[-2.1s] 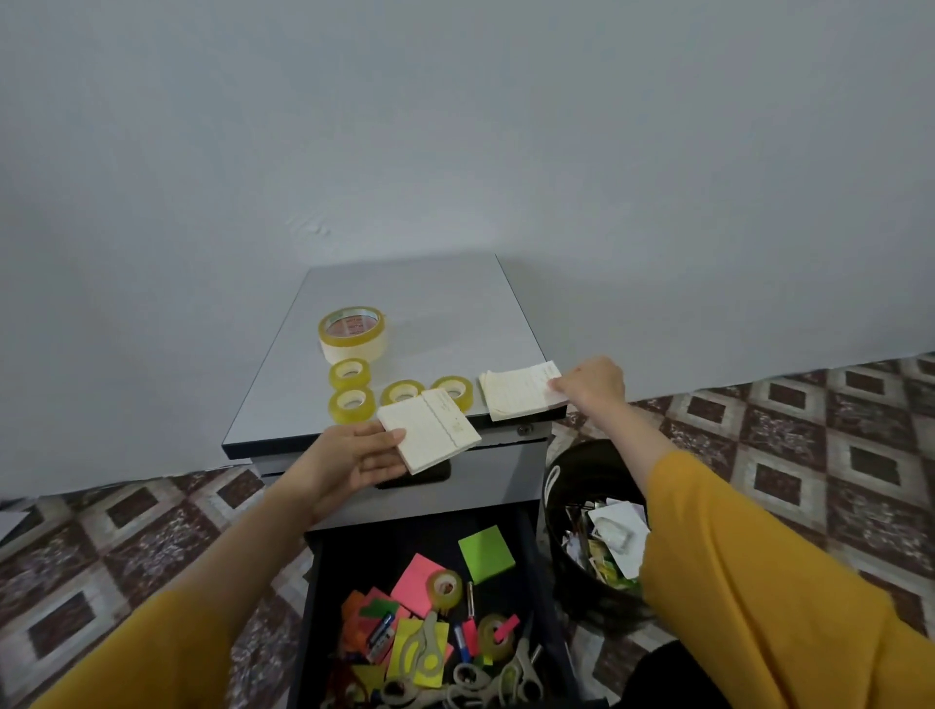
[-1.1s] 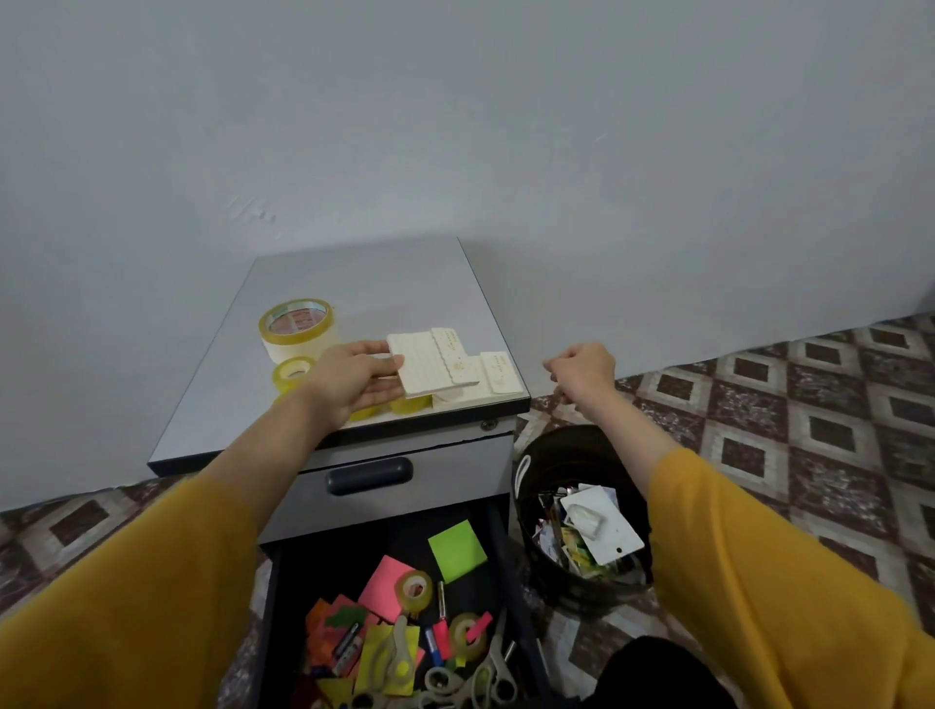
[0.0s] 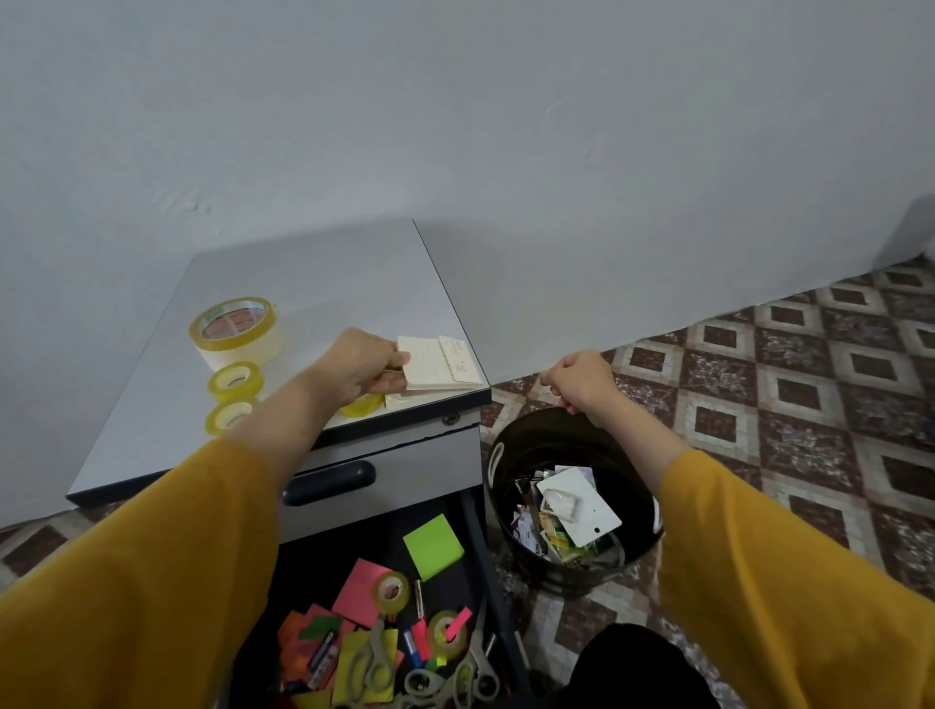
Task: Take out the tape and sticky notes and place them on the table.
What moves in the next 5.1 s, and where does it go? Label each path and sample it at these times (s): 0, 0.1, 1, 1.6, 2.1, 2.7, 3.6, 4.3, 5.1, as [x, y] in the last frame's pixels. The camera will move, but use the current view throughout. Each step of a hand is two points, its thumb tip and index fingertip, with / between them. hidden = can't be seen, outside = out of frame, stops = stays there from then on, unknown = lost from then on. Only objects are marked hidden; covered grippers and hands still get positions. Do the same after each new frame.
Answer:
pink sticky note pad: [361, 592] [361, 592] [361, 592] [361, 592] [361, 592] [361, 592] [380, 590] [351, 605] [417, 477]
green sticky note pad: [434, 547] [434, 547] [434, 547] [434, 547] [434, 547] [434, 547] [436, 584] [441, 579] [541, 417]
left hand: [406, 361]/[407, 358] [407, 360]/[405, 359] [398, 369]/[397, 374] [314, 553]/[318, 568] [303, 649]/[306, 665] [344, 606]/[343, 607] [361, 598]/[355, 597] [324, 623]/[325, 611] [378, 481]/[378, 475]
right hand: [545, 378]/[547, 389] [547, 382]/[550, 392] [532, 391]/[531, 400] [418, 554]/[422, 573] [417, 590]/[420, 596] [445, 570]/[409, 524] [441, 575]/[442, 538] [460, 573]/[454, 569] [559, 424]/[554, 421]

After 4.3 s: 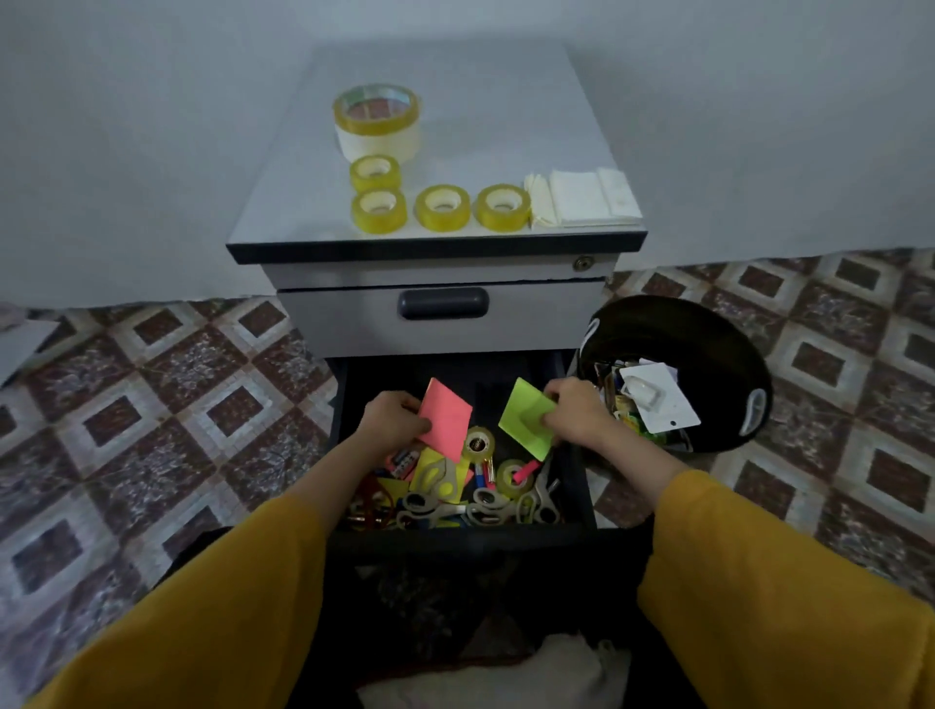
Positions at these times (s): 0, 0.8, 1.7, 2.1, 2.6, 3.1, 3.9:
pink sticky note pad: [444, 418] [566, 299] [571, 149] [565, 165] [548, 167] stops
green sticky note pad: [529, 418] [691, 279] [676, 267] [677, 264] [690, 178] [613, 132] [573, 154]
left hand: [424, 423]/[423, 416] [532, 288]/[535, 280] [540, 129]/[540, 125] [541, 153]/[530, 142] [534, 149]/[524, 136] [513, 109]/[516, 96] [482, 130]/[482, 113]
right hand: [551, 415]/[544, 413] [712, 289]/[709, 283] [701, 276]/[695, 271] [701, 273]/[693, 272] [713, 201]/[720, 192] [641, 140]/[646, 128] [599, 153]/[596, 145]

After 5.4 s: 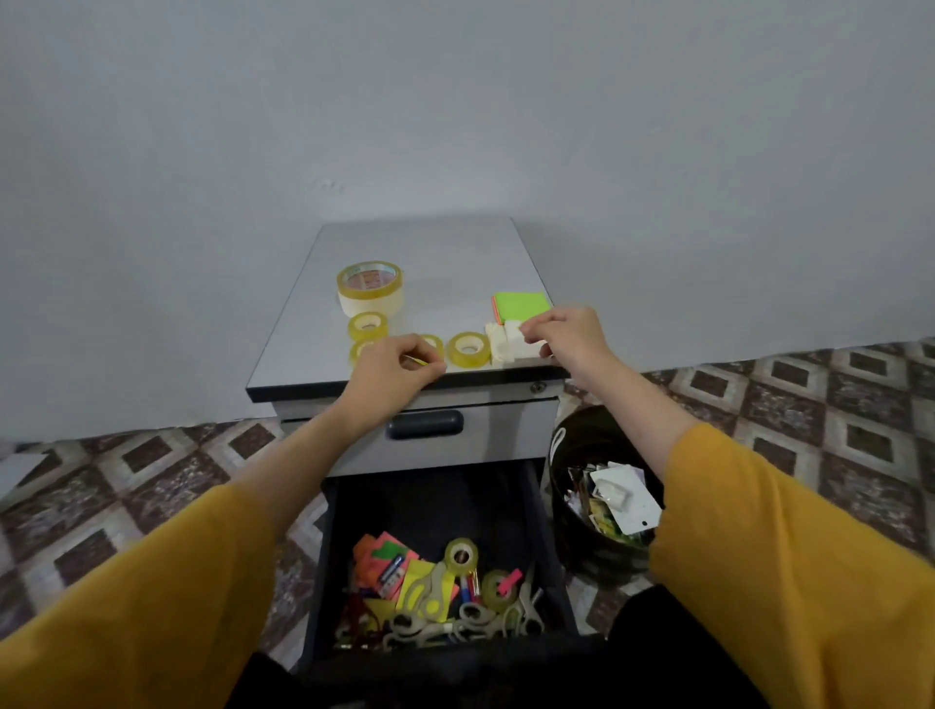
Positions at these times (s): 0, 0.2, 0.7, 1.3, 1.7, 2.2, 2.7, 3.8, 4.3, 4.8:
yellow sticky note pad: [425, 589] [425, 589] [425, 589] [425, 589] [425, 589] [428, 598] [436, 555] [475, 538] [482, 538] [487, 535]
pink sticky note pad: hidden hidden hidden hidden hidden hidden [421, 588] [421, 588] [424, 569] [425, 538]
left hand: [442, 364]/[440, 367] [426, 441]/[425, 446] [396, 549]/[398, 559] [408, 569]/[415, 557] [410, 576]/[420, 543] [407, 574]/[411, 560] [426, 530]/[431, 530] [407, 578]/[426, 559] [415, 557]/[418, 552] [419, 556]/[415, 517]
right hand: [526, 334]/[521, 334] [511, 398]/[507, 401] [486, 516]/[477, 519] [471, 547]/[463, 546] [462, 543]/[454, 543] [465, 541]/[455, 540] [461, 539]/[454, 529] [489, 534]/[482, 536] [495, 533]/[488, 531] [499, 527]/[494, 533]

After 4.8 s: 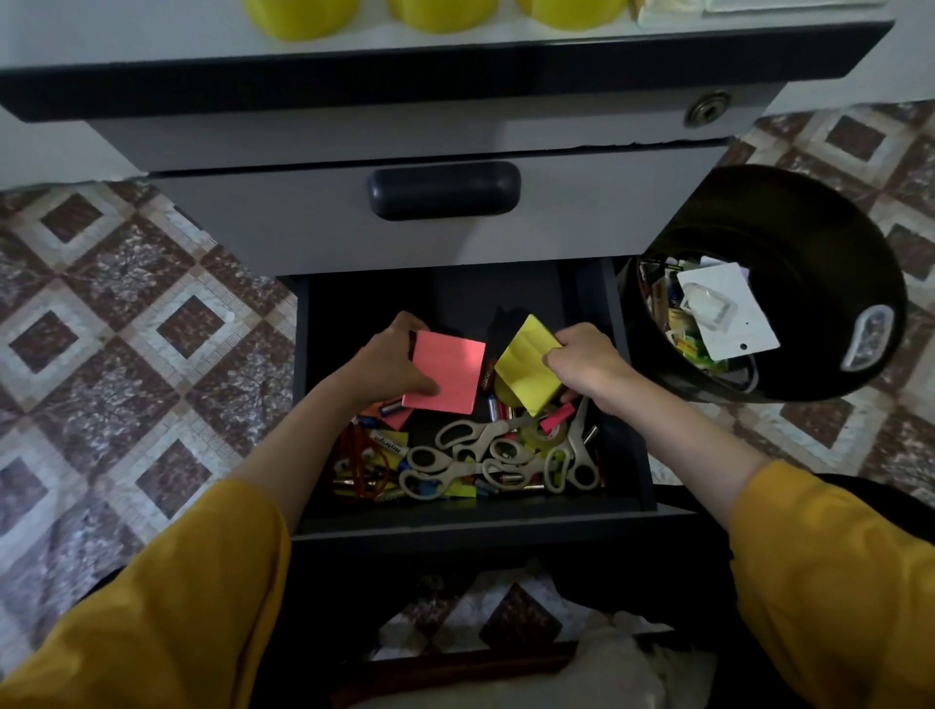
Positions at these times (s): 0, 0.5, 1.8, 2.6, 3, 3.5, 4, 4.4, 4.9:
yellow sticky note pad: [532, 364] [535, 358] outside outside outside outside outside outside outside
pink sticky note pad: [444, 371] [433, 398] outside outside outside outside stops
left hand: [437, 390]/[428, 336] [434, 384]/[420, 377] outside outside outside outside outside outside outside
right hand: [551, 356]/[544, 365] [559, 358]/[545, 358] outside outside outside outside outside outside outside

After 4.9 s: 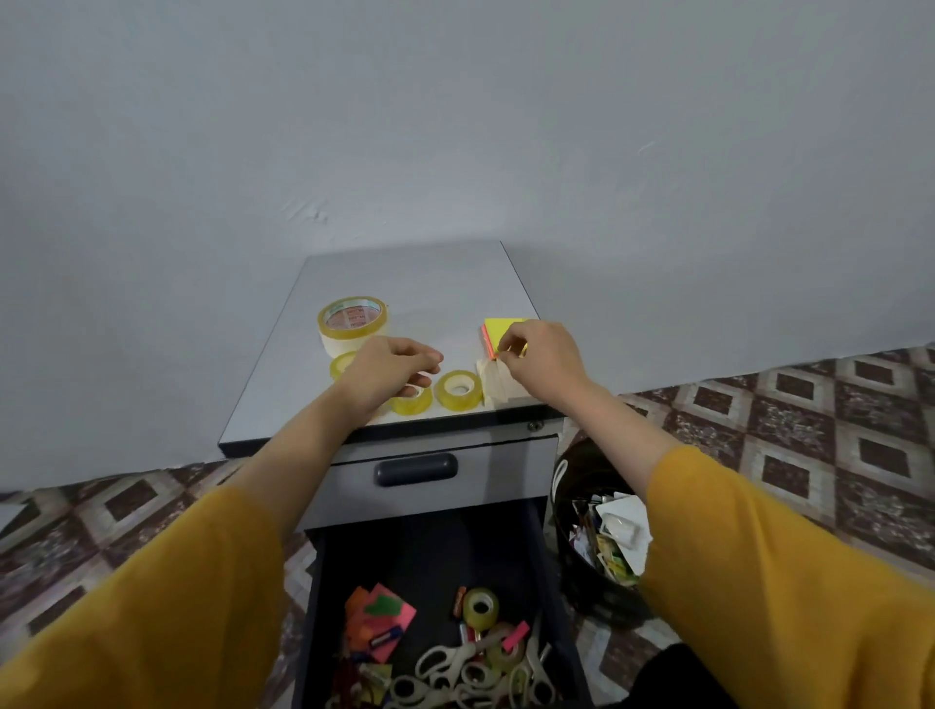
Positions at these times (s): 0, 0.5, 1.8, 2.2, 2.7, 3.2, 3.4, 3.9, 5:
pink sticky note pad: [383, 617] [383, 617] [383, 617] [380, 624] [373, 593] [317, 602] [311, 599] [317, 597] [370, 598]
yellow sticky note pad: [374, 680] [374, 680] [374, 680] [374, 680] [374, 680] [374, 680] [374, 680] [374, 686] [459, 644]
left hand: [438, 355]/[443, 358] [402, 552]/[413, 565] [372, 616]/[386, 577] [366, 588]/[378, 589] [354, 591]/[349, 586] [292, 602]/[290, 604] [287, 600]/[285, 602] [298, 597]/[296, 597] [356, 600]/[358, 591]
right hand: [506, 349]/[499, 348] [474, 501]/[469, 509] [481, 569]/[473, 579] [476, 575]/[469, 582] [478, 608]/[469, 609] [382, 663]/[382, 671] [374, 661]/[376, 670] [394, 671]/[402, 673] [469, 640]/[467, 614]

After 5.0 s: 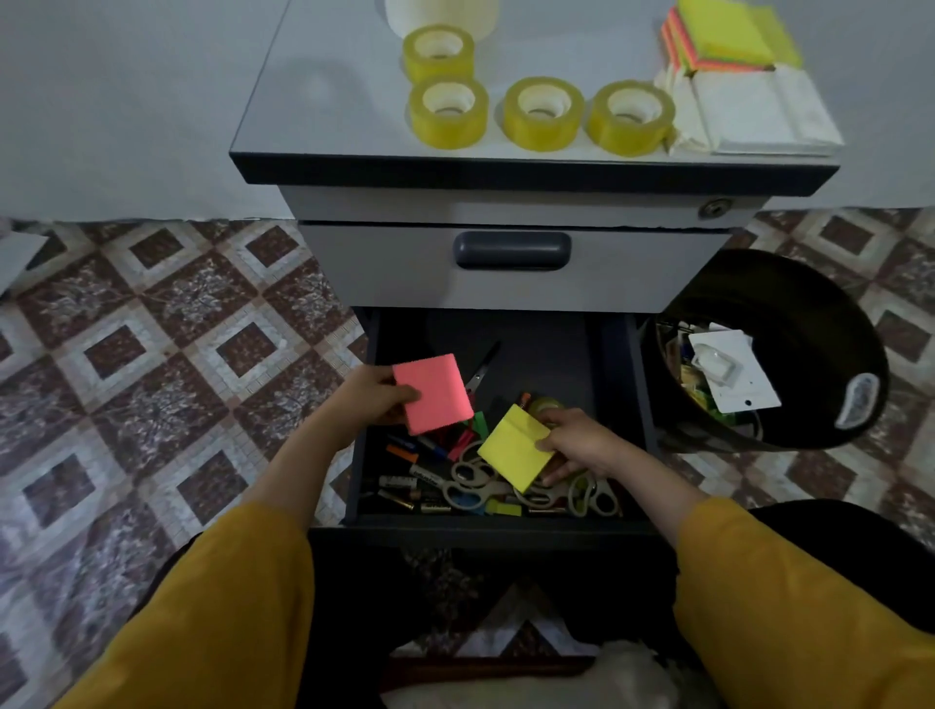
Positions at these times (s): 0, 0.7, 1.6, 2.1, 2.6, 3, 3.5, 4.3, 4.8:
pink sticky note pad: [432, 393] [498, 407] outside outside outside outside outside stops
yellow sticky note pad: [519, 447] [583, 392] [889, 190] [859, 146] [825, 173] [895, 105] outside [711, 44] [701, 29]
left hand: [417, 393]/[417, 383] [460, 405]/[473, 390] [705, 136]/[745, 115] outside [701, 17]/[693, 13] [702, 33]/[686, 30] outside outside outside
right hand: [535, 448]/[531, 421] [619, 409]/[620, 401] outside outside/[928, 138] [903, 180]/[867, 172] outside [857, 2]/outside [784, 19]/[785, 27] [681, 32]/outside

